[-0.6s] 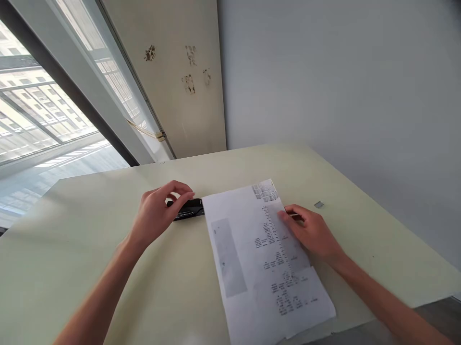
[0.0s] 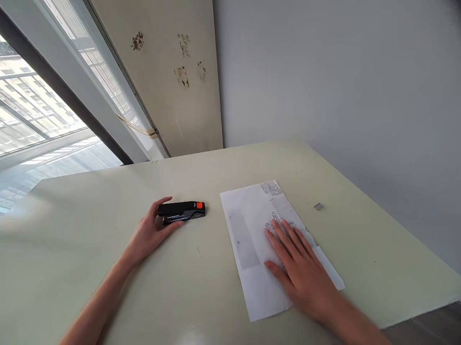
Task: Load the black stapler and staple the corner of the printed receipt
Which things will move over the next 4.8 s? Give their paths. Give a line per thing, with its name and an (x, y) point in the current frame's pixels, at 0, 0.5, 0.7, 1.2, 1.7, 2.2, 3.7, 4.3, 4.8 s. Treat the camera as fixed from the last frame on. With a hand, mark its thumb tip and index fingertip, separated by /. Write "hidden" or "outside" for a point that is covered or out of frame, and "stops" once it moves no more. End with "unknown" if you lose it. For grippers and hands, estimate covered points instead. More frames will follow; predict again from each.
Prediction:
black stapler: (181, 211) (183, 215) (182, 216) (202, 232) (200, 234) (200, 234) (177, 251) (179, 244) (175, 250)
printed paper receipt: (272, 245) (271, 225) stops
left hand: (181, 219)/(171, 199) (175, 225)/(171, 211) (169, 229)/(163, 214) (185, 244)/(182, 227) (186, 248)/(185, 233) (184, 249)/(184, 239) (142, 230)/(159, 219) (134, 233)/(141, 224) (134, 233)/(136, 231)
right hand: (268, 262)/(266, 229) (257, 236)/(252, 213) (225, 232)/(219, 213) (212, 217)/(209, 217) (217, 218)/(213, 217) (216, 219)/(214, 219) (179, 242)/(181, 250) (184, 244)/(177, 247) (174, 243)/(174, 251)

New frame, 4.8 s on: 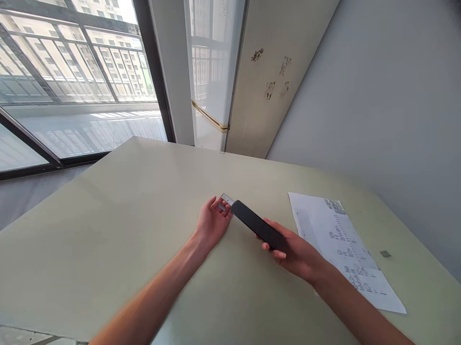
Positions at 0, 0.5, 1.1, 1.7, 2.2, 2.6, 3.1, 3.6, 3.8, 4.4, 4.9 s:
black stapler: (259, 226) (263, 213) (236, 178) (225, 168) stops
short staple strip: (222, 206) (223, 206) (225, 207) (231, 207) (291, 212) (366, 221) stops
left hand: (219, 198)/(224, 197) (230, 195)/(241, 199) (216, 193)/(230, 194) (223, 194)/(237, 196) (242, 200)/(260, 209) (243, 200)/(258, 206) (249, 202)/(259, 206) (254, 206)/(260, 208) stops
right hand: (263, 220)/(258, 226) (270, 214)/(272, 207) (240, 181)/(239, 174) (232, 205)/(229, 193) (294, 219)/(293, 209) (366, 221)/(368, 217) (343, 226)/(336, 228) (328, 232)/(325, 239) stops

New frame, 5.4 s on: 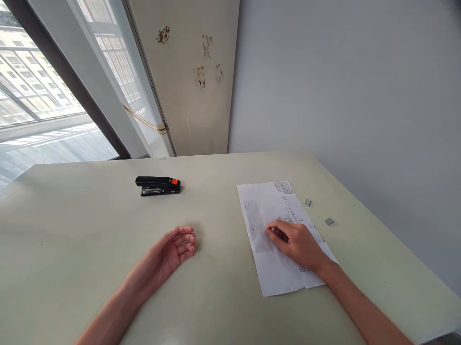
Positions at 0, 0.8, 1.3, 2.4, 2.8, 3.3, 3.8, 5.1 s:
black stapler: (159, 186) (159, 186) (159, 186) (159, 186) (159, 186) (159, 186) (159, 186) (211, 206)
printed paper receipt: (282, 236) (282, 236) (282, 236) (223, 265) (209, 275) (168, 280) (145, 280) (145, 280)
longer staple strip: (329, 221) (328, 221) (328, 220) (245, 241) (172, 263) stops
left hand: (183, 230)/(191, 232) (181, 230)/(189, 231) (181, 231)/(189, 232) (193, 252)/(199, 251) (203, 268)/(208, 236) (164, 278)/(170, 234) (142, 272)/(144, 230) (210, 210)/(205, 202)
right hand: (269, 232)/(270, 237) (316, 203)/(315, 209) (324, 225)/(334, 219) (241, 250)/(245, 233) (242, 244)/(242, 239) (234, 246)/(232, 246) (224, 240)/(223, 247) (245, 217)/(243, 222)

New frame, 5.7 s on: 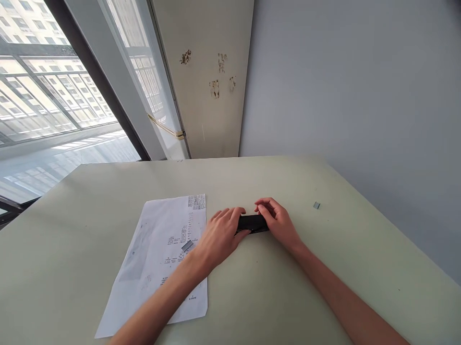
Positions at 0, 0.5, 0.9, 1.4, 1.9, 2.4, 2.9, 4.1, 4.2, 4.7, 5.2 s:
longer staple strip: (187, 246) (187, 246) (187, 246) (187, 246) (187, 246) (187, 246) hidden (186, 245) (186, 245) (203, 222) (207, 218)
left hand: (246, 231)/(244, 218) (231, 237)/(232, 226) (231, 235)/(233, 230) (232, 235)/(232, 233) (233, 235)/(232, 233) (232, 235)/(232, 233) (221, 234)/(222, 234) (193, 248)/(189, 245) (193, 246)/(190, 245) (204, 226)/(207, 222) (203, 217)/(207, 214)
right hand: (259, 205)/(257, 207) (260, 205)/(252, 208) (259, 205)/(252, 208) (259, 205)/(252, 208) (261, 207)/(253, 211) (259, 208)/(253, 208) (250, 229)/(250, 220) (253, 225)/(254, 216) stops

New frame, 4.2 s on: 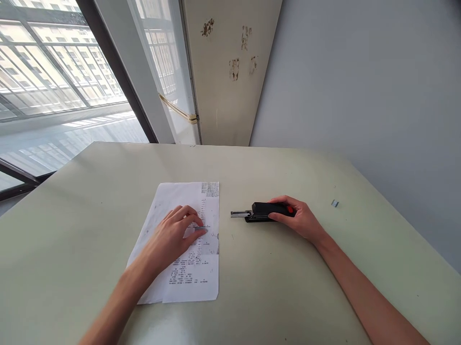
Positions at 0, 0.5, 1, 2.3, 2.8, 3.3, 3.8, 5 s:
longer staple strip: (200, 228) (217, 207) (221, 204) (243, 226) (244, 224) (233, 212) (238, 210) (238, 211)
left hand: (207, 230)/(203, 229) (219, 212)/(222, 208) (219, 203)/(221, 199) (239, 219)/(242, 216) (244, 228)/(247, 221) (233, 215)/(238, 211) (240, 210)/(240, 210) (240, 214)/(238, 211)
right hand: (269, 214)/(269, 206) (269, 214)/(268, 206) (268, 213)/(268, 208) (252, 229)/(249, 223) (254, 225)/(249, 223) (266, 215)/(261, 202) (274, 208)/(268, 200) (272, 208)/(267, 200)

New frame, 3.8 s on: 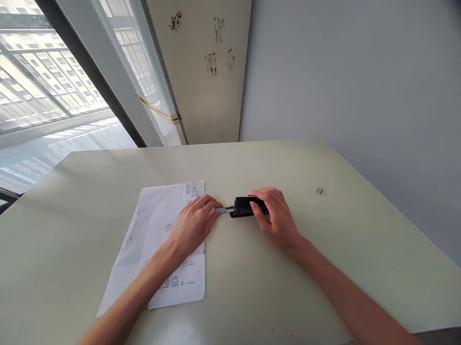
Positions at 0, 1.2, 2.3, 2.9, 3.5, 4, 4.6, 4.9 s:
black stapler: (250, 207) (251, 206) (244, 226) stops
printed paper receipt: (161, 243) (161, 243) (161, 243) (161, 243) (161, 243) (162, 246) (164, 282) (168, 289)
left hand: (222, 210)/(223, 210) (222, 214)/(221, 210) (232, 239)/(226, 230) (233, 238)/(225, 230) (224, 237)/(219, 227) (176, 191)/(172, 188) (181, 206)/(177, 215) (194, 215)/(188, 222)
right hand: (255, 205)/(247, 197) (253, 204)/(247, 197) (249, 204)/(248, 193) (250, 205)/(247, 198) (242, 225)/(242, 219) (241, 233)/(242, 223) (240, 232)/(242, 222) (239, 230)/(243, 221)

